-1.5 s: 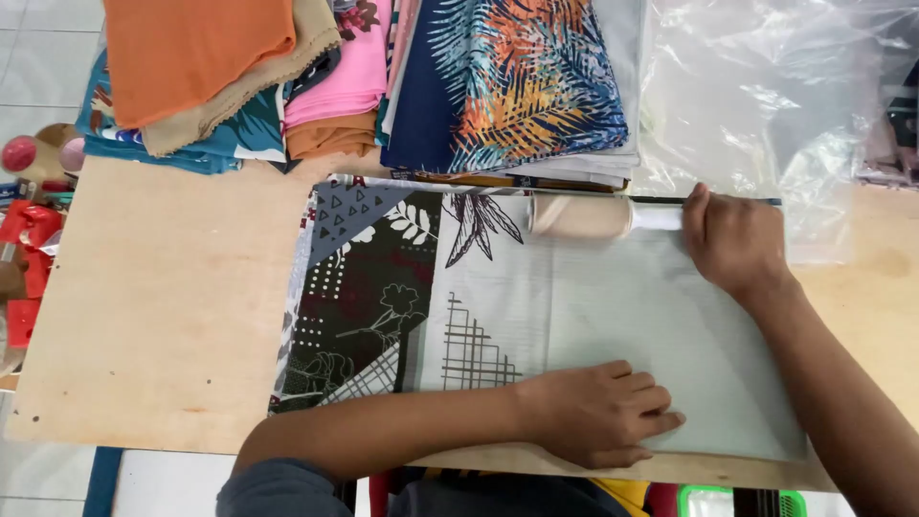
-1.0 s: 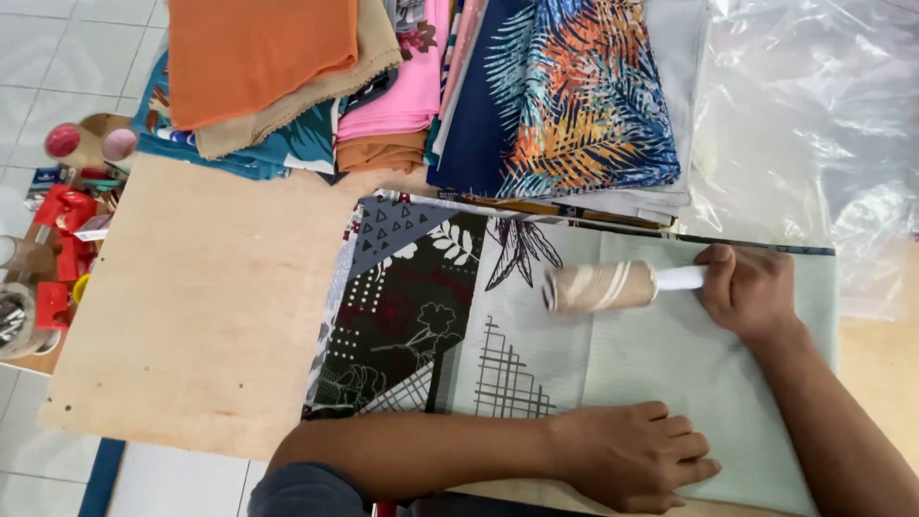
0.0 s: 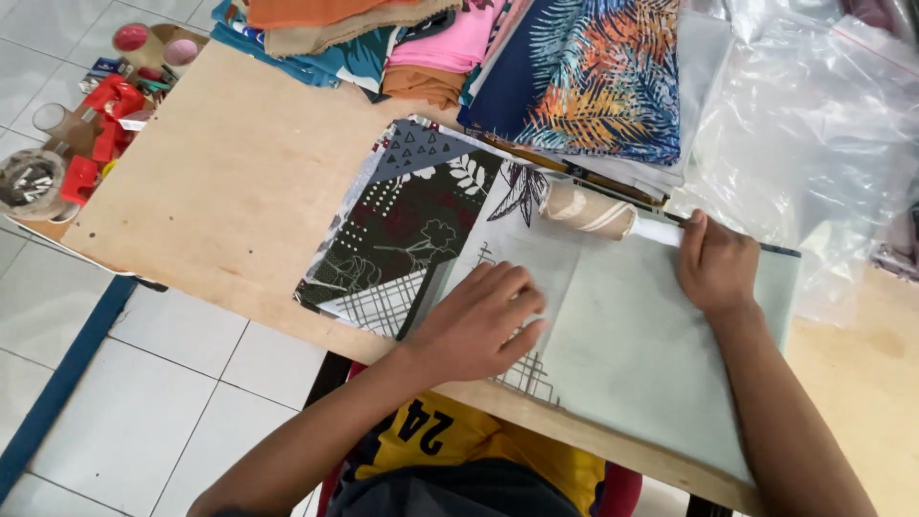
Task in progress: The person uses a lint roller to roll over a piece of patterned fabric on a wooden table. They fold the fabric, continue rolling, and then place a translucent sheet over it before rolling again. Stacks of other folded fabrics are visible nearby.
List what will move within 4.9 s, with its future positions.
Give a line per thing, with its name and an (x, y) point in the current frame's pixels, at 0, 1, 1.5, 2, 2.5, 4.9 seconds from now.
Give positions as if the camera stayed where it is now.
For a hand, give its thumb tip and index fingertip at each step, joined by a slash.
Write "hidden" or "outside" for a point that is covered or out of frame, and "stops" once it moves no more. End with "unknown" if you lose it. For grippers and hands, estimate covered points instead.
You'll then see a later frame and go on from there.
lint roller with white handle: (603, 215) (568, 180) (475, 197) (364, 144) (352, 193) (384, 298)
left hand: (542, 325)/(531, 316) (498, 295)/(508, 256) (435, 267)/(415, 246) (357, 223)/(325, 212) (345, 276)/(319, 271) (348, 369)/(327, 372)
right hand: (699, 218)/(693, 249) (605, 269)/(575, 297) (692, 222)/(690, 247) (679, 237)/(684, 253) (685, 233)/(691, 249) unknown

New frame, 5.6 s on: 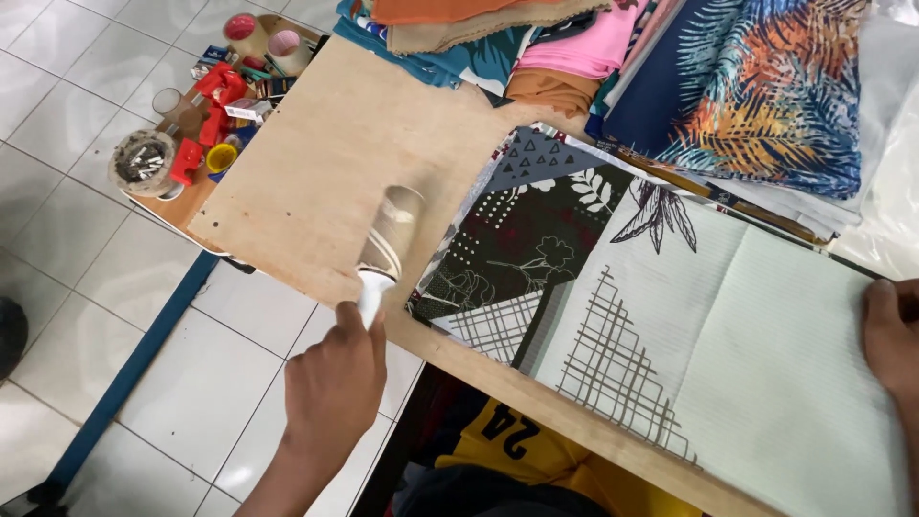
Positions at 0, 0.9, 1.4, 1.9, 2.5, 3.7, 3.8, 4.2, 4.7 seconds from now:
lint roller with white handle: (386, 247) (536, 303) (508, 289) (505, 292) (499, 291) (430, 247) (485, 276) (460, 254) (430, 217)
left hand: (392, 326)/(363, 329) (501, 373)/(471, 368) (477, 364)/(448, 358) (469, 365)/(444, 351) (458, 353)/(435, 361) (416, 327)/(390, 329) (459, 348)/(431, 352) (444, 335)/(419, 337) (424, 298)/(395, 311)

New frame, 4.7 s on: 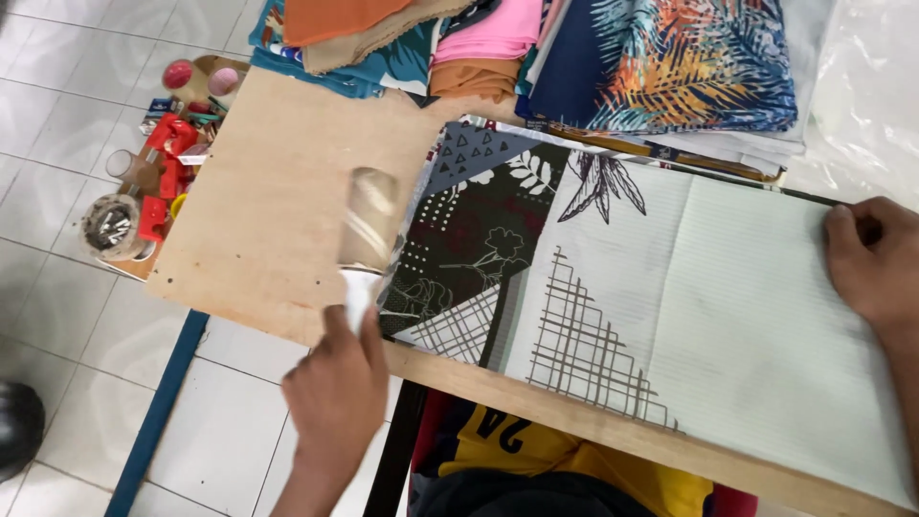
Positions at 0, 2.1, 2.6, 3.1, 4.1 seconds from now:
lint roller with white handle: (366, 234) (390, 288) (349, 294) (392, 294) (758, 45)
left hand: (376, 316)/(350, 334) (373, 363)/(349, 377) (350, 376)/(325, 395) (375, 377)/(351, 377) (729, 64)/(738, 5)

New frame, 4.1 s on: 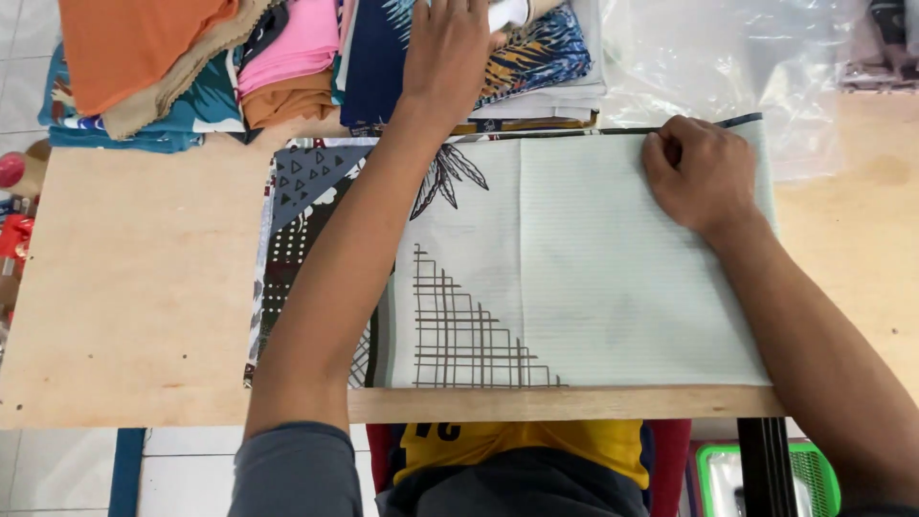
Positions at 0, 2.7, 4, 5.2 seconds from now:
pale and dark green patterned fabric: (514, 263) (519, 257) (572, 307) (552, 256)
right hand: (659, 140)/(672, 161) (532, 394)/(518, 369) (769, 150)/(782, 162) unknown

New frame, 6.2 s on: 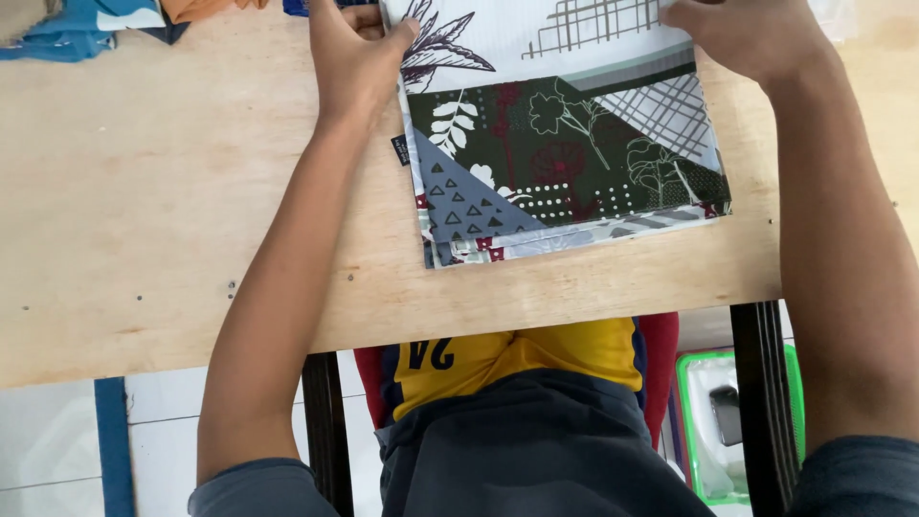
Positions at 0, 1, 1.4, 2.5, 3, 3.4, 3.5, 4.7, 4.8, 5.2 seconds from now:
lint roller with white handle: hidden hidden hidden hidden hidden hidden outside (481, 107) (481, 153) (474, 152)
pale and dark green patterned fabric: (557, 108) (555, 110) (540, 122) stops
left hand: (414, 20)/outside (425, 260)/(446, 234) (411, 235)/(419, 241) (452, 56)/outside (432, 79)/(447, 38) (364, 26)/outside (366, 32)/(390, 5) (381, 17)/outside (381, 11)/(395, 1) (382, 9)/outside
right hand: (666, 12)/outside (711, 231)/(692, 185) (731, 204)/(709, 186) (574, 34)/outside (517, 205)/(491, 187) unknown

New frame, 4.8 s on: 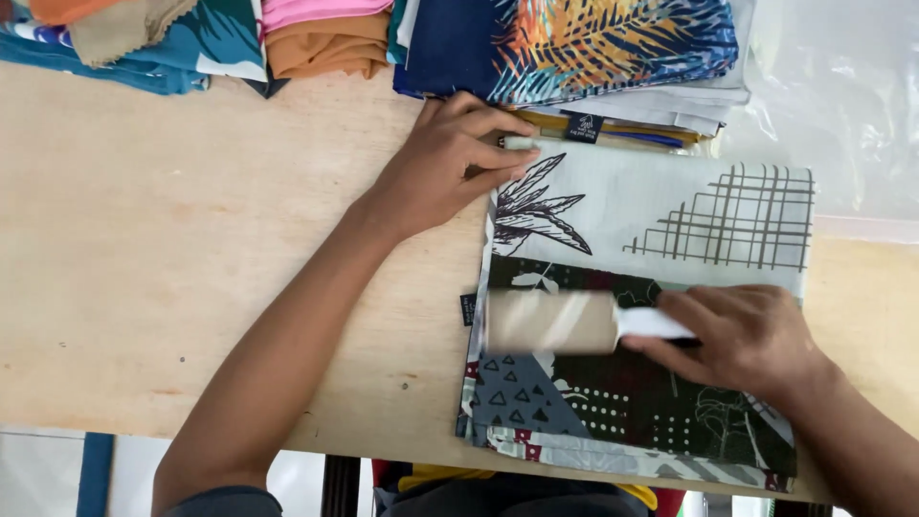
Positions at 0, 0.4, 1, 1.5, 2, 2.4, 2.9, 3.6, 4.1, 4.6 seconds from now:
lint roller with white handle: (574, 322) (570, 325) (582, 380) (581, 302) (593, 422) (587, 421) (590, 400) (588, 412) (588, 317) (594, 385)
right hand: (626, 340)/(668, 314) (623, 339)/(672, 317) (647, 375)/(671, 339) (681, 294)/(687, 309) (678, 362)/(687, 362) (679, 369)/(683, 363) (714, 351)/(698, 356) (710, 367)/(694, 364) (712, 306)/(721, 331) (703, 339)/(702, 339)

